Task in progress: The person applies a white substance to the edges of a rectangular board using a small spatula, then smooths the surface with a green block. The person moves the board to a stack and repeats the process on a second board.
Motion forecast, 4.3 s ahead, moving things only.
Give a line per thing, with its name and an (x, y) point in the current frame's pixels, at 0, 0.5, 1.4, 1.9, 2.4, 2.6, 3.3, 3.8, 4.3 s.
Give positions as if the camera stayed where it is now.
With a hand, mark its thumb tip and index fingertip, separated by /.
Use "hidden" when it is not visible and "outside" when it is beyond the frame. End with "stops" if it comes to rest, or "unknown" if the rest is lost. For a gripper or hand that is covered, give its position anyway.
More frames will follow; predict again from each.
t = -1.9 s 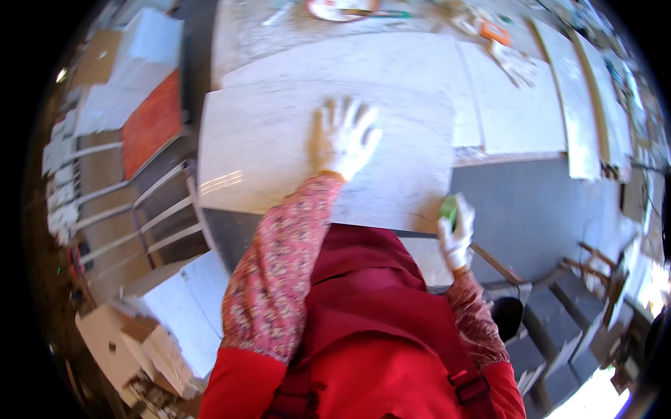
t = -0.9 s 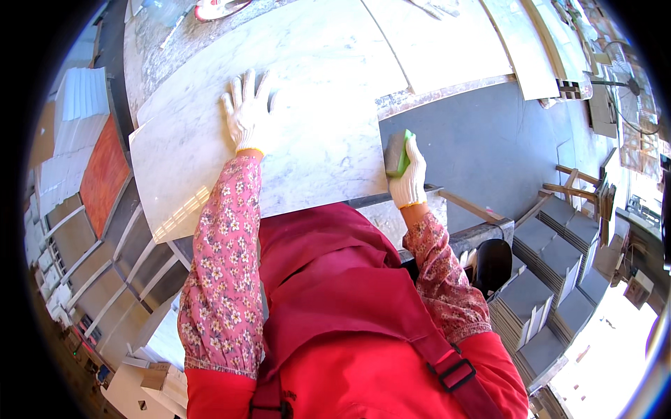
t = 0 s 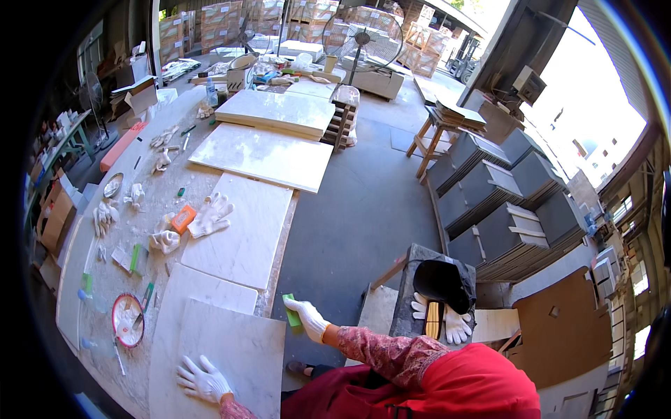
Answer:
white marble slab: (231, 377) (232, 375) (228, 379) (225, 380) (226, 379) (227, 380) (225, 386) (228, 406) (222, 404)
green sanding block: (292, 311) (292, 350) (300, 316) (294, 329) (279, 357) (281, 339) (273, 306) (319, 307) (269, 364)
left hand: (200, 360)/(182, 361) (200, 362)/(182, 363) (204, 358)/(184, 359) (203, 357)/(183, 358) (202, 358)/(183, 359) (203, 357)/(183, 358) (204, 356)/(184, 358) (220, 359)/(200, 360) outside
right hand: (286, 298)/(288, 305) (287, 342)/(300, 332) (291, 317)/(306, 307) (287, 328)/(304, 315) (287, 359)/(271, 357) (286, 350)/(274, 334) (280, 312)/(275, 302) (310, 307)/(302, 294) (269, 370)/(248, 355)

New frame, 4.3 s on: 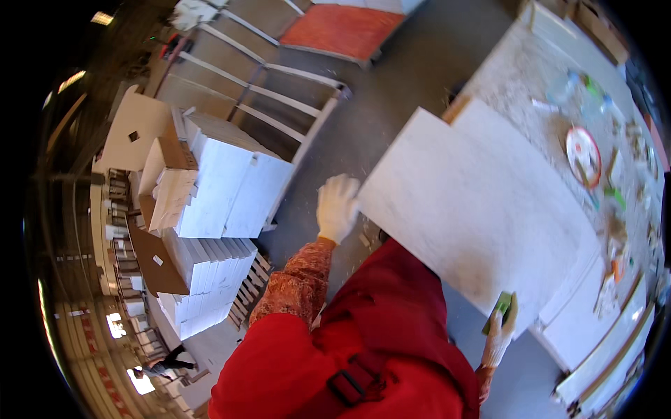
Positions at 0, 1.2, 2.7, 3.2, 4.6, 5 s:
white marble slab: (482, 220) (461, 211) (465, 217) (461, 215) (461, 222) (467, 220)
green sanding block: (499, 312) (339, 153) (349, 201) (360, 186) (363, 239) (351, 217)
left hand: (366, 209)/(360, 194) (343, 154)/(346, 143) (353, 187)/(360, 178) (363, 178)/(368, 168) (373, 179)/(381, 152) (389, 185)/(389, 188)
right hand: (497, 312)/(515, 294) (365, 239)/(367, 240) (387, 212)/(376, 220) (387, 212)/(378, 220) (364, 255)/(386, 244) (358, 217)/(371, 240)

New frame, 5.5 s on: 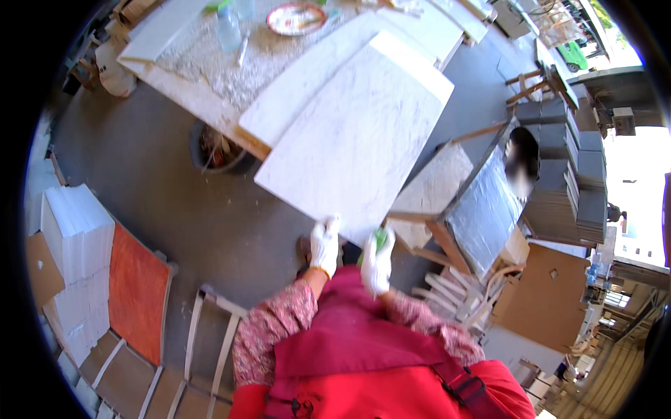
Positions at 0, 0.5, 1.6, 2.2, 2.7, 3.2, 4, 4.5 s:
white marble slab: (356, 141) (354, 147) (327, 160) (340, 166) (345, 197) (402, 371) (475, 406) (454, 402)
green sanding block: (374, 244) (396, 208) hidden hidden hidden hidden hidden hidden
left hand: (334, 216)/(337, 228) (335, 221)/(332, 230) (339, 194)/(309, 211) (321, 206)/(316, 213) (313, 260)/(317, 248) (403, 364)/(386, 366) (514, 318)/(505, 327) (504, 333)/(495, 338)
right hand: (376, 236)/(389, 224) (398, 202)/(414, 195) (266, 202)/(255, 178) (271, 213)/(266, 191) (255, 238)/(257, 214) outside/(338, 409) outside outside

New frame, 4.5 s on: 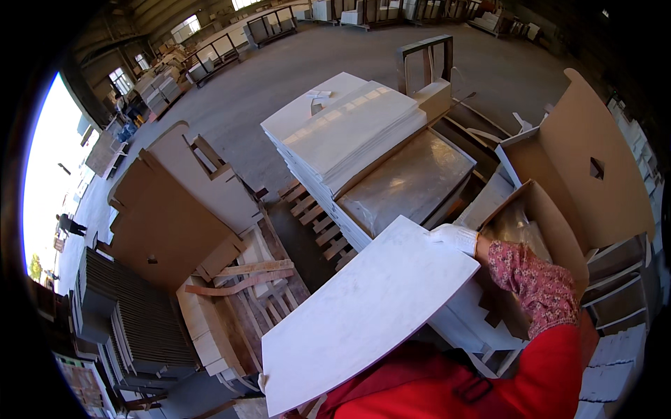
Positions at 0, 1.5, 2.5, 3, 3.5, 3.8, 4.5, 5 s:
white marble slab: (362, 312) (430, 192) (432, 161) hidden hidden hidden hidden hidden
white cardboard box with diamond cutout: (404, 180) (404, 180) (422, 165) (412, 195) stops
left hand: (256, 368)/(269, 362) (355, 240)/(361, 243) (344, 219)/(340, 226) (374, 231)/(373, 218) (411, 259)/(397, 236) (412, 262)/(406, 241) (397, 262)/(370, 262) (402, 261)/(374, 279)
right hand: (427, 241)/(426, 246) (459, 149)/(462, 154) (467, 96)/(458, 98) (468, 114)/(476, 110) (460, 180)/(474, 176) (471, 163)/(479, 166) unknown

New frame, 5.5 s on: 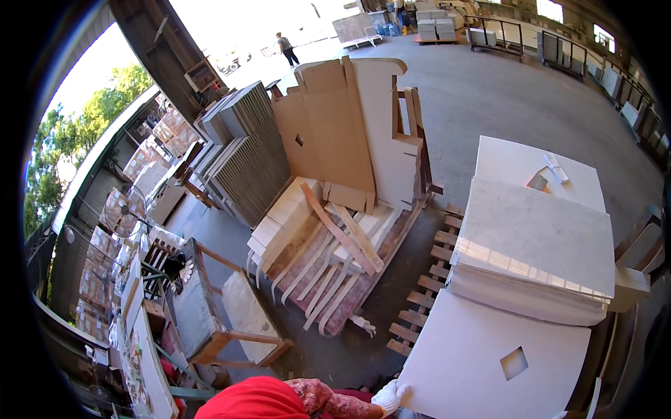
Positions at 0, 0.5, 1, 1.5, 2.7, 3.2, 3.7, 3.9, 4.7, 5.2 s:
white cardboard box with diamond cutout: (493, 361) (497, 366) (490, 371) (492, 367) (488, 366) (483, 371) (506, 361) (509, 363) (520, 377) (511, 373)
left hand: (407, 386)/(401, 382) (405, 386)/(398, 381) (409, 392)/(400, 386) (409, 393)/(401, 370) (374, 366)/(398, 367) (374, 367)/(385, 371) (402, 341)/(402, 332) (443, 393)/(455, 368) (449, 383)/(467, 372) (419, 305)/(413, 310)

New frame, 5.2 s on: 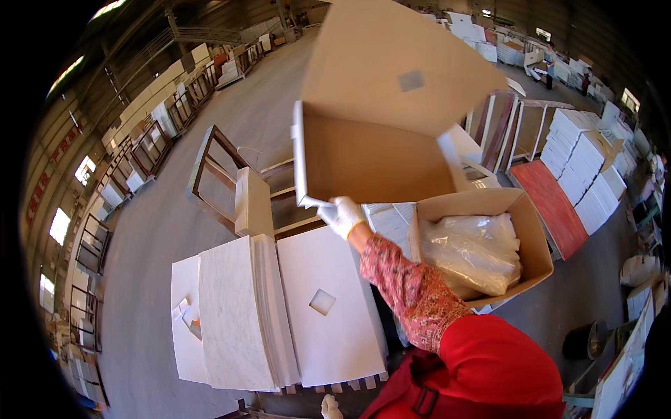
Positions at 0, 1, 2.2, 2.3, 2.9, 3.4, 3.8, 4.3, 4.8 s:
white cardboard box with diamond cutout: (383, 131) (303, 315) (320, 307) (321, 306) (289, 319) (289, 319) (289, 319) hidden hidden
white marble slab: (231, 312) (231, 312) (231, 312) (231, 312) (231, 312) (240, 326) (259, 317) (266, 300) (259, 301)
left hand: (326, 393)/(333, 394) (333, 382)/(328, 380) (313, 409)/(312, 417) (305, 411)/(305, 418) (256, 376)/(258, 383) (265, 379)/(258, 384) (267, 380)/(258, 385) (267, 375)/(266, 380) (264, 373)/(268, 378)
right hand: (332, 198)/(328, 199) (388, 361)/(392, 357) (380, 316)/(386, 308) (381, 312)/(391, 295) (212, 267)/(213, 243) (195, 257)/(201, 250) (245, 237)/(249, 220) (249, 230)/(253, 221) (245, 234)/(252, 226)

